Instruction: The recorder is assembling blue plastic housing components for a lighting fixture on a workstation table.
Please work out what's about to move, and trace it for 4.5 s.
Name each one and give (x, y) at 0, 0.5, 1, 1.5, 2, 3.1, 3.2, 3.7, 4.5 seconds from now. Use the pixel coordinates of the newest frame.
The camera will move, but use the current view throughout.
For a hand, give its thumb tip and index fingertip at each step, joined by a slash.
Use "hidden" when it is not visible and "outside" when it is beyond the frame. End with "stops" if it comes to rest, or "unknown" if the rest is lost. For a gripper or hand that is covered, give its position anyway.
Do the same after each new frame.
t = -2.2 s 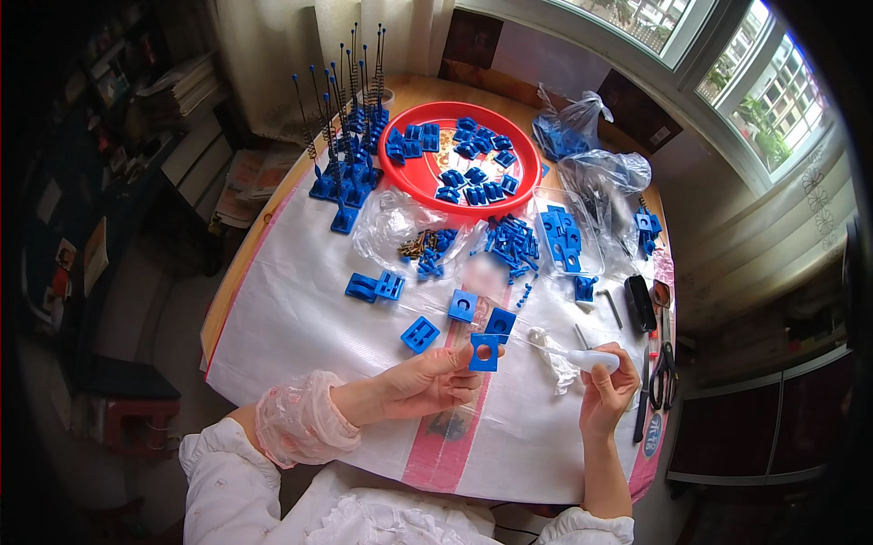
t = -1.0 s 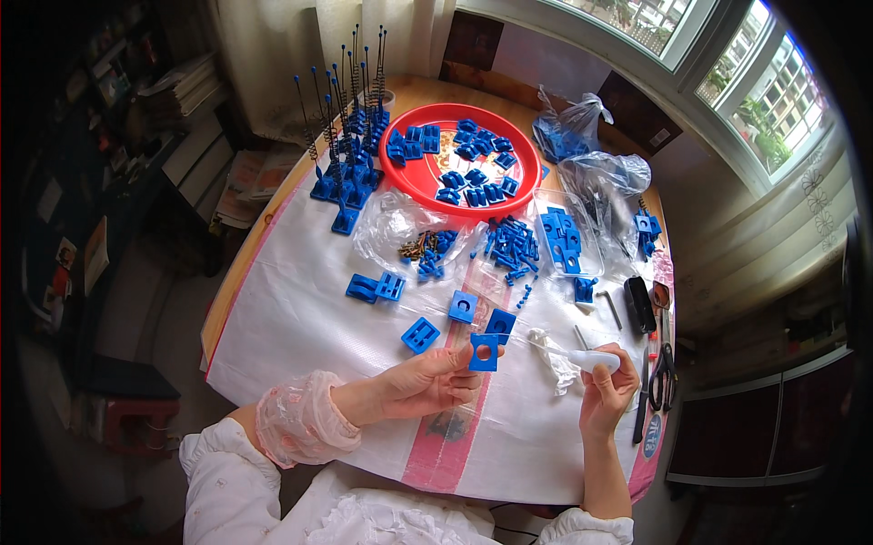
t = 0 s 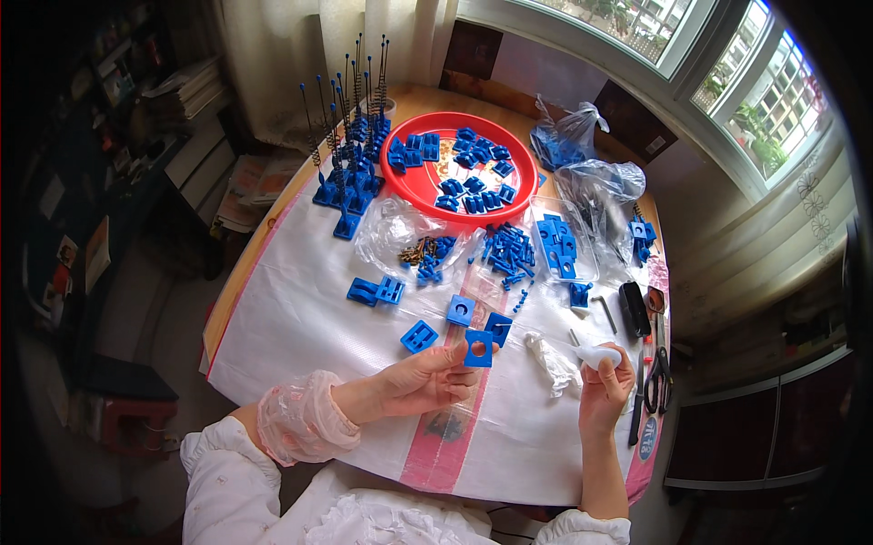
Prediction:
blue plate with round hole: (479, 349) (474, 342) (473, 340) (468, 332) (468, 338) (468, 345) (468, 344) (471, 352) (468, 345)
white glue bottle: (597, 356) (604, 349) (608, 345) (606, 346) (630, 336) (611, 324) stops
left hand: (462, 340)/(491, 353) (458, 330)/(489, 344) (456, 330)/(473, 346) (449, 323)/(467, 339) (450, 328)/(479, 339) (451, 336)/(479, 348) (451, 336)/(478, 348) (455, 339)/(479, 356) (446, 330)/(477, 343)
right hand: (606, 358)/(602, 351) (617, 348)/(608, 337) (619, 347)/(616, 336) (615, 350)/(611, 336) (623, 342)/(637, 332) (606, 334)/(631, 312) (609, 337)/(635, 315) (507, 394)/(530, 352) (456, 373)/(467, 318)

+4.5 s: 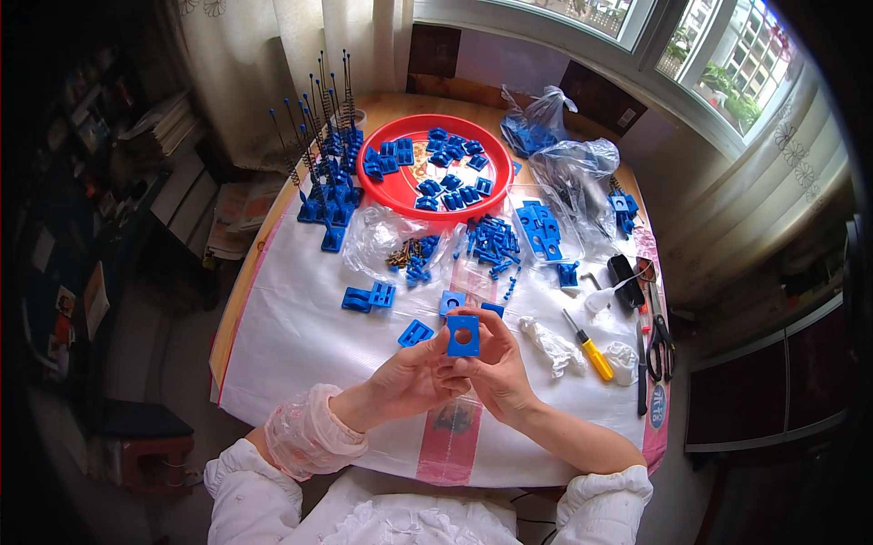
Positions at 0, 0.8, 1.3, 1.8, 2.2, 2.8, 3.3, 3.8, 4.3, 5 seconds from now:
blue plate with round hole: (462, 337) (491, 316) (505, 311) (507, 309) (510, 317) (494, 331) (515, 315) (520, 313) (509, 323) (492, 331)
blue slotted housing base: (415, 334) (415, 334) (415, 334) (415, 334) (415, 334) (415, 334) (415, 334) (440, 351) (467, 350) (458, 339)
left hand: (439, 325)/(472, 334) (451, 324)/(474, 335) (504, 331)/(476, 299) (516, 321)/(487, 302) (512, 333)/(498, 318) (490, 330)/(498, 330) (412, 322)/(396, 319) (440, 345)/(426, 345) (460, 341)/(463, 351) (448, 333)/(473, 339)
right hand: (454, 365)/(459, 311) (476, 347)/(490, 291) (487, 337)/(511, 285) (485, 331)/(515, 287) (488, 338)/(517, 300) (484, 352)/(504, 310) (504, 339)/(527, 298) (512, 338)/(533, 298) (505, 349)/(519, 308) (493, 353)/(501, 314)

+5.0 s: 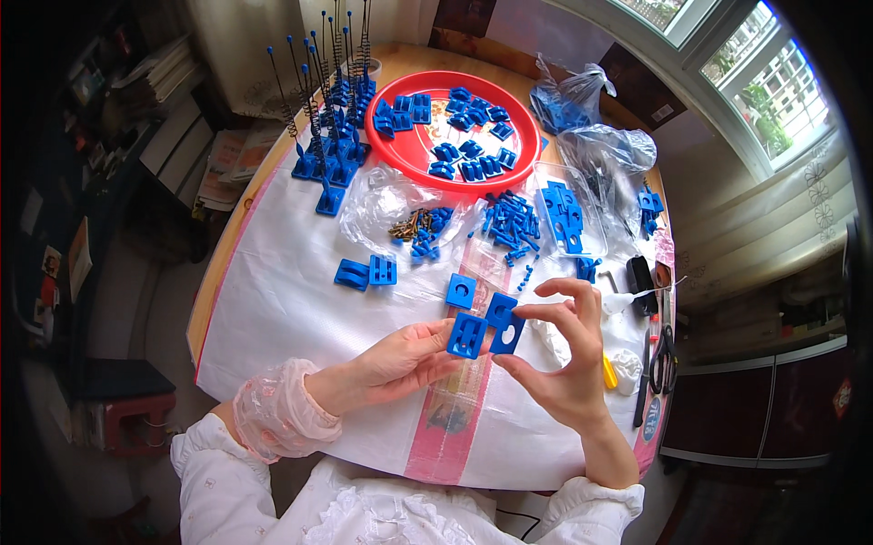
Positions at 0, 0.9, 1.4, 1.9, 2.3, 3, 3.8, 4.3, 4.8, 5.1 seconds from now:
blue plate with round hole: (507, 334) (477, 347) stops
right hand: (505, 358)/(522, 318) (483, 369)/(488, 334) stops

